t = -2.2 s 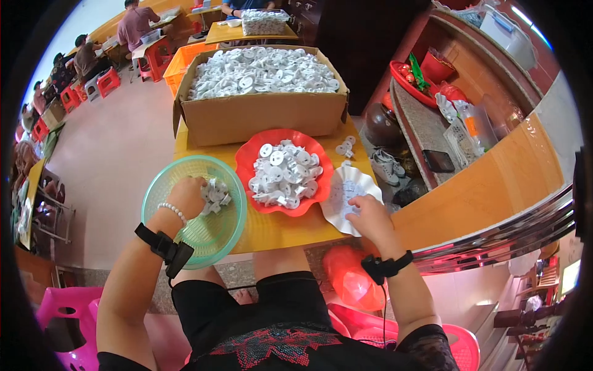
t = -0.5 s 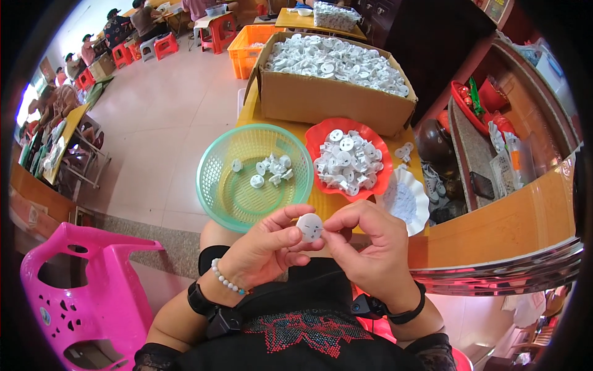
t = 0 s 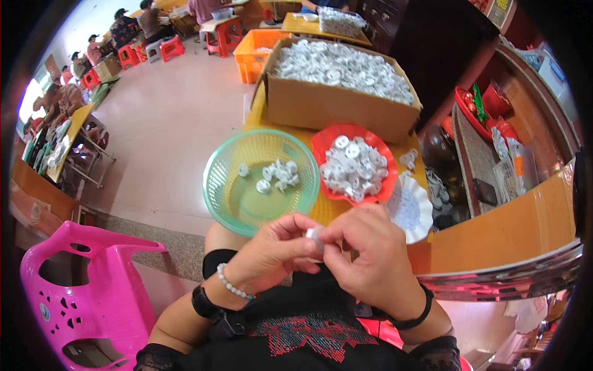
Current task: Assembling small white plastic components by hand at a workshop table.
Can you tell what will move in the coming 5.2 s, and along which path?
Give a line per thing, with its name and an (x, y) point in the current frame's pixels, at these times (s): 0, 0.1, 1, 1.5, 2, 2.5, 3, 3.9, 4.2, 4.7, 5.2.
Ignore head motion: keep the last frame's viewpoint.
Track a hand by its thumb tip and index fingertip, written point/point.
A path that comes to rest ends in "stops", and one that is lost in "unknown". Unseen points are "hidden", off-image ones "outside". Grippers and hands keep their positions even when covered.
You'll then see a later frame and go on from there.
white round plastic component: (315, 237) (307, 237) (335, 245) (321, 248) (369, 169) hidden hidden hidden hidden hidden hidden
white round plastic component: hidden hidden hidden hidden hidden hidden (269, 186) (324, 233) (328, 234) (337, 248) (336, 251)
left hand: (309, 243)/(317, 229) (309, 244)/(313, 231) (337, 254)/(337, 243) (324, 253)/(324, 247) (297, 211)/(298, 204) (279, 195)/(280, 181) (267, 188)/(272, 182) (307, 225)/(329, 225) (311, 229)/(333, 224) (318, 247)/(338, 233) (319, 253)/(336, 237)
right hand: (332, 243)/(331, 237) (322, 246)/(321, 240) (344, 251)/(346, 253) (332, 259)/(336, 252) (366, 177)/(376, 163) (404, 226)/(407, 223) (403, 217)/(404, 217) (418, 218)/(416, 214) (405, 221)/(399, 212) (370, 230)/(360, 217) (389, 229)/(382, 225)

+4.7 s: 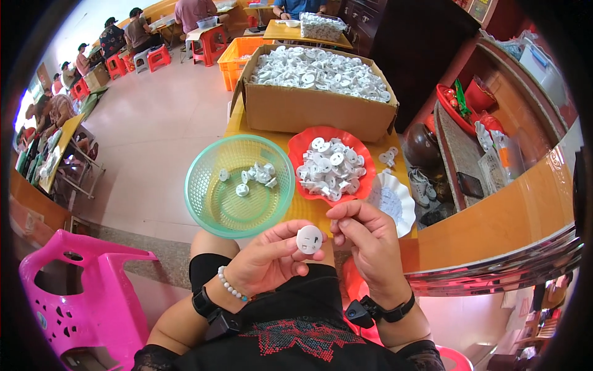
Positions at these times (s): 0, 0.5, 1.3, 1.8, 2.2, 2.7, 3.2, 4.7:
white round plastic component: (309, 239) (308, 242) (312, 240) (314, 240) (315, 237) (316, 241) (312, 236) (346, 194)
left hand: (291, 239)/(311, 225) (291, 244)/(308, 229) (299, 248)/(314, 228) (303, 249)/(316, 228) (303, 243)/(316, 225) (304, 245)/(319, 230) (301, 242)/(317, 225) (298, 214)/(300, 206)
right hand: (342, 220)/(331, 208) (359, 217)/(352, 213) (324, 238)/(320, 231) (325, 238)/(325, 234) (327, 239)/(329, 231) (330, 240)/(331, 235) (329, 242)/(322, 233) (346, 202)/(348, 190)

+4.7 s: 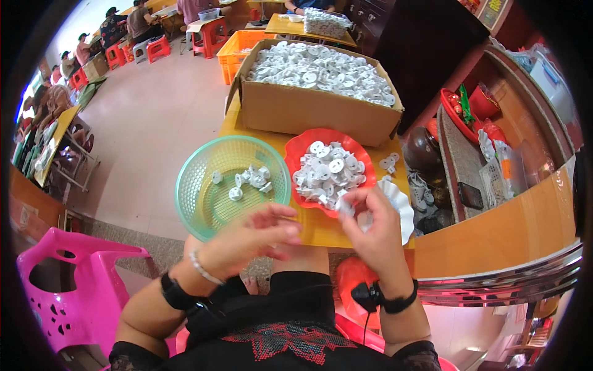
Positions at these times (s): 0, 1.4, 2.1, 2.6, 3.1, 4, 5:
white round plastic component: (235, 194) (280, 219) (312, 245) (320, 252) (319, 254) (322, 241) hidden
left hand: (293, 228)/(295, 218) (268, 219)/(285, 201) (296, 246)/(318, 226) (303, 253)/(325, 236) (306, 257)/(323, 239) (307, 240)/(321, 233) (216, 180)/(219, 177)
right hand: (344, 216)/(347, 203) (380, 217)/(381, 215) (393, 215)/(392, 211) (354, 248)/(353, 242) (333, 257)/(335, 251) (330, 256)/(335, 237) (380, 219)/(382, 213)

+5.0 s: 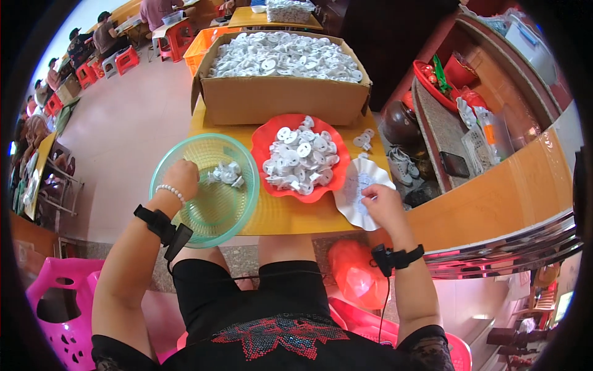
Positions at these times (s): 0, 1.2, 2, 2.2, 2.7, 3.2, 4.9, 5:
white round plastic component: (195, 173) (291, 234) (278, 252) (282, 250) (289, 251) (285, 241) hidden hidden
white round plastic component: hidden hidden hidden hidden hidden hidden (241, 195) (264, 215)
left hand: (193, 182)/(195, 179) (272, 230)/(290, 212) (284, 256)/(284, 234) (272, 252)/(277, 233) (278, 251)/(287, 236) (271, 240)/(282, 227) (221, 182)/(234, 178) (251, 204)/(271, 199)
right hand: (363, 199)/(365, 193) (362, 210)/(357, 202) (300, 250)/(294, 242) (306, 253)/(302, 242) (309, 244)/(313, 244) (311, 243)/(306, 237) (372, 195)/(372, 195) (374, 193)/(373, 192)

